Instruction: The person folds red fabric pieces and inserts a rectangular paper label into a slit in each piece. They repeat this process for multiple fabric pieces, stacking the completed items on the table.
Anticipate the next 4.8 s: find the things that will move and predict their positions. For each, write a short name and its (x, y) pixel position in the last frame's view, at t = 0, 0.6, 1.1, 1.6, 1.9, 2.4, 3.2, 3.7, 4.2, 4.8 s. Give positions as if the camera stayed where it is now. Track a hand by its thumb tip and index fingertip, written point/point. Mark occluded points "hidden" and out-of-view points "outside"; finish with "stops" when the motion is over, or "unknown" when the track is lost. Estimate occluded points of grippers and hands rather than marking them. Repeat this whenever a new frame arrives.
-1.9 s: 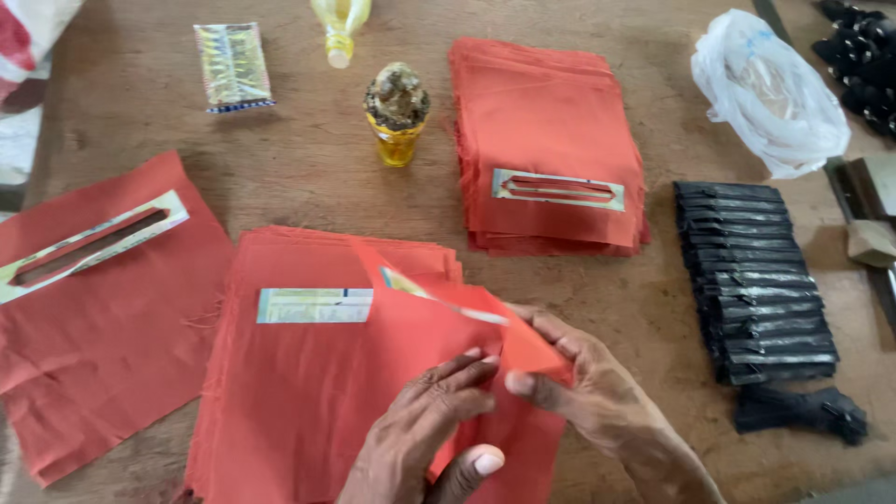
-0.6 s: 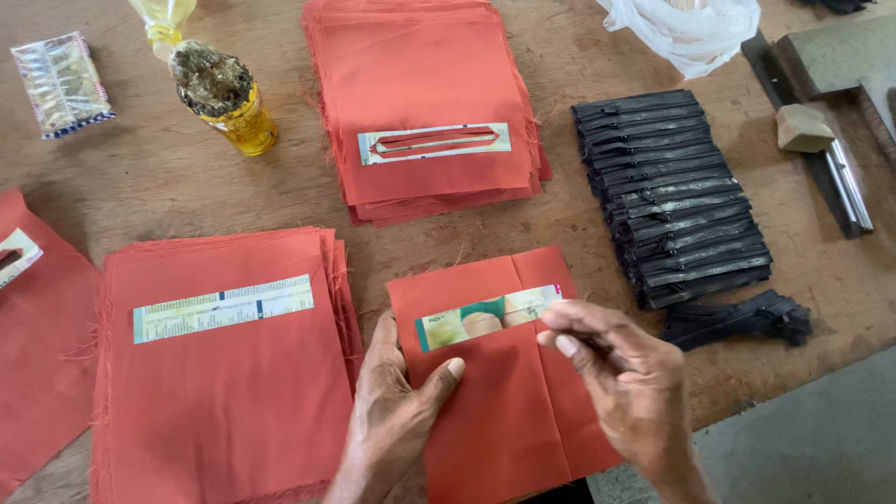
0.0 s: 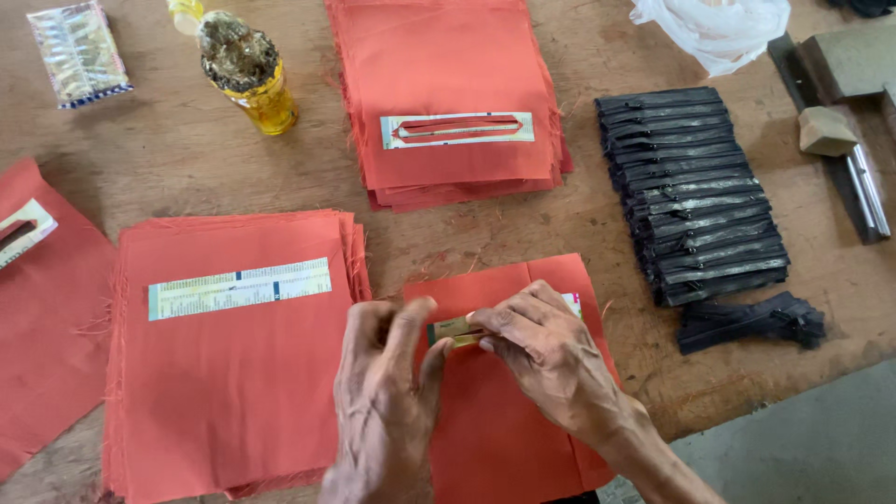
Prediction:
left hand: (443, 350)/(424, 305) (449, 349)/(451, 331) (428, 363)/(453, 333) (427, 373)/(452, 340) (431, 369)/(456, 337) (459, 331)/(444, 302) (459, 340)/(432, 317) (480, 375)/(503, 330) (470, 378)/(502, 332) (485, 373)/(510, 322)
right hand: (483, 341)/(471, 317) (503, 341)/(477, 325) (506, 352)/(470, 332) (510, 357)/(476, 334) (510, 361)/(477, 335) (506, 359)/(479, 327) (552, 360)/(518, 324) (551, 342)/(526, 325) (561, 366)/(536, 328) (567, 369)/(535, 327)

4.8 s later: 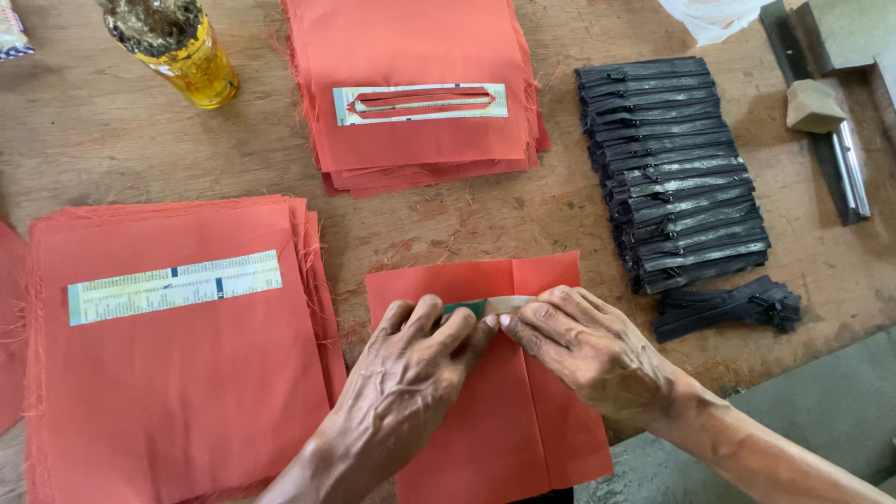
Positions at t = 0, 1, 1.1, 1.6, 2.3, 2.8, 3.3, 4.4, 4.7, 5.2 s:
red fabric piece with green paper label: (487, 378) (486, 367) (485, 366) (545, 376) (463, 261) (487, 273) (497, 265) (494, 266) (501, 273) (507, 272)
left hand: (458, 364)/(484, 311) (400, 415)/(432, 326) (406, 423)/(430, 330) (508, 328)/(559, 181) (388, 307)/(363, 270) (402, 362)/(355, 306) (453, 348)/(455, 323) (444, 360)/(459, 329) (436, 368)/(461, 337) (432, 371)/(460, 337)
right hand: (541, 357)/(509, 315) (601, 297)/(595, 276) (584, 301)/(595, 264) (630, 341)/(656, 301) (522, 328)/(564, 258) (560, 267)/(566, 205) (494, 343)/(485, 315) (492, 346)/(477, 327) (520, 356)/(480, 328) (512, 368)/(481, 329)

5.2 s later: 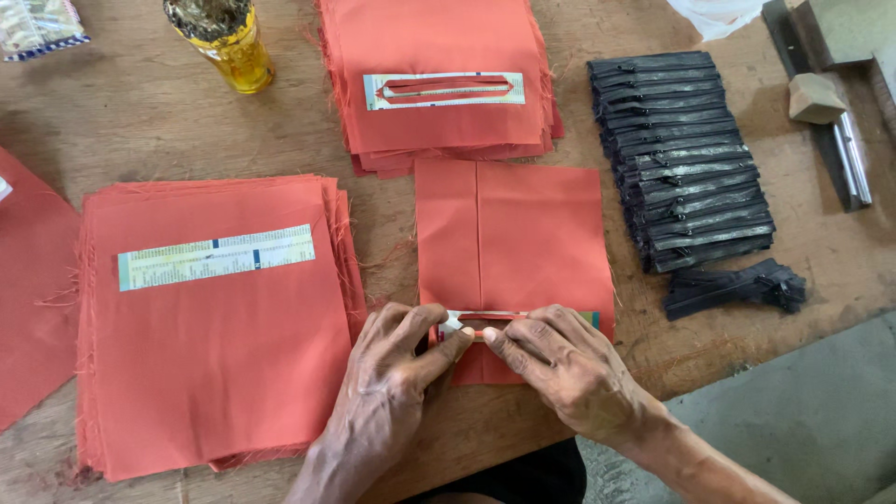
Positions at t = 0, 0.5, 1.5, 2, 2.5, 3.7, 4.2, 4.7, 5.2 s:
red fabric piece with green paper label: (512, 269) (513, 269) (512, 273) (512, 277) (508, 281) (503, 282) (505, 283) (497, 282) (493, 285)
left hand: (440, 365)/(467, 331) (437, 368)/(466, 332) (459, 392)/(475, 345) (459, 404)/(482, 334) (457, 406)/(483, 336) (488, 406)/(513, 344) (489, 409)/(519, 335) (479, 406)/(510, 338) (474, 423)/(485, 389)
right hand: (518, 363)/(488, 323) (521, 366)/(490, 326) (534, 375)/(503, 333) (555, 381)/(522, 336) (571, 378)/(539, 340) (572, 392)/(546, 343) (574, 387)/(548, 340) (589, 384)/(564, 350) (575, 367)/(590, 347)

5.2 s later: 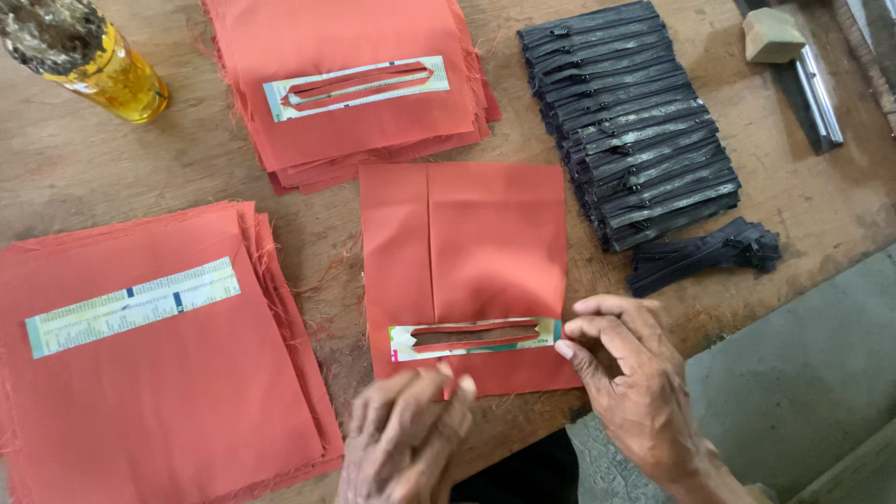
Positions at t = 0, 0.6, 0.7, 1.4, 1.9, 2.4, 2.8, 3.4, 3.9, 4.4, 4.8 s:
red fabric piece with green paper label: (466, 277) (474, 290) (469, 286) (464, 276) (475, 282) (479, 279) (479, 292) (470, 285) (460, 282) stops
left hand: (463, 422)/(468, 387) (500, 381)/(483, 322) (497, 361)/(482, 323) (428, 349)/(411, 309) (438, 365)/(442, 343) (401, 337)/(376, 299) (404, 349)/(402, 321) (419, 348)/(393, 322) (404, 339)/(386, 322) (384, 330)/(360, 300) (408, 339)/(349, 256)
right hand: (560, 350)/(573, 327) (566, 360)/(569, 285) (566, 359)/(566, 288) (581, 324)/(583, 274) (584, 324)/(588, 274) (606, 323)/(591, 288) (610, 305)/(591, 280) (588, 320)/(582, 285) (581, 316)/(574, 283) (574, 312)/(567, 279) (575, 307)/(570, 274)

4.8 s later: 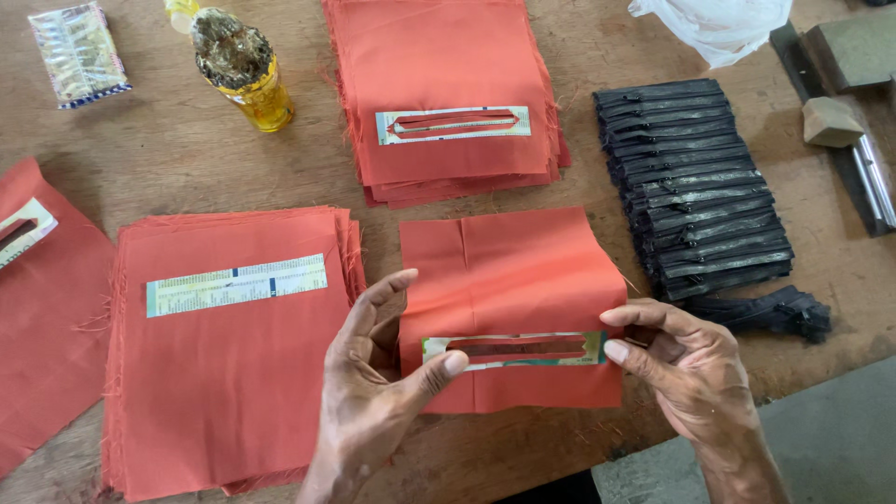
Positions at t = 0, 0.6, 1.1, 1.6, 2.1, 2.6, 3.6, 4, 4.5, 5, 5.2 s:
red fabric piece with green paper label: (507, 308) (510, 305) (515, 302) (506, 302) (506, 300) (484, 301) (467, 305) (466, 302) (469, 304) (483, 263) (456, 292)
left hand: (461, 354)/(414, 270) (444, 350)/(423, 298) (442, 346)/(416, 284) (442, 345)/(435, 303) (450, 354)/(431, 304) (418, 347)/(384, 286) (400, 360)/(367, 289) (397, 357)/(365, 284) (365, 360)/(370, 283) (449, 368)/(450, 313) (492, 361)/(450, 305)
right hand: (618, 351)/(616, 318) (619, 350)/(617, 317) (624, 347)/(623, 317) (618, 346)/(617, 312) (626, 343)/(618, 318) (585, 358)/(589, 342) (556, 364)/(572, 336) (561, 359)/(567, 325) (559, 336)/(584, 307) (536, 351)/(563, 323) (536, 355)/(536, 335)

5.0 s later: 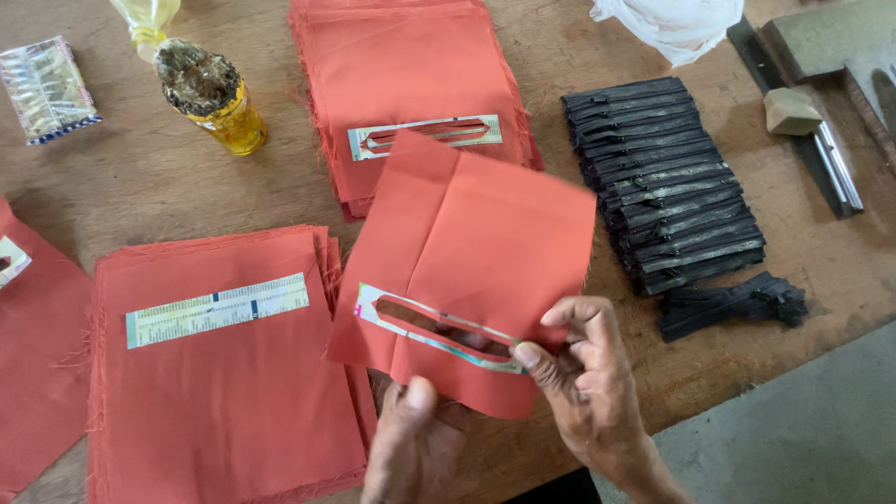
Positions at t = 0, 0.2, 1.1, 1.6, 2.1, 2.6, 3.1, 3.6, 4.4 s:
red fabric piece with green paper label: (465, 269) (440, 299) (477, 315) (482, 313) (478, 312) (478, 311) (464, 56) (422, 125) (420, 110)
left hand: (436, 376)/(435, 320) (480, 365)/(435, 313) (428, 352)/(416, 319) (407, 334)/(396, 291) (415, 347)/(393, 305) (406, 375)/(397, 289) (361, 167)/(306, 2) (352, 186)/(330, 115) (397, 373)/(384, 325)
right hand: (523, 353)/(548, 322) (523, 356)/(522, 337) (563, 376)/(574, 343) (610, 346)/(590, 321) (589, 354)/(584, 317) (590, 344)/(582, 297) (608, 115)/(614, 70) (505, 216)/(504, 157) (447, 356)/(438, 328)

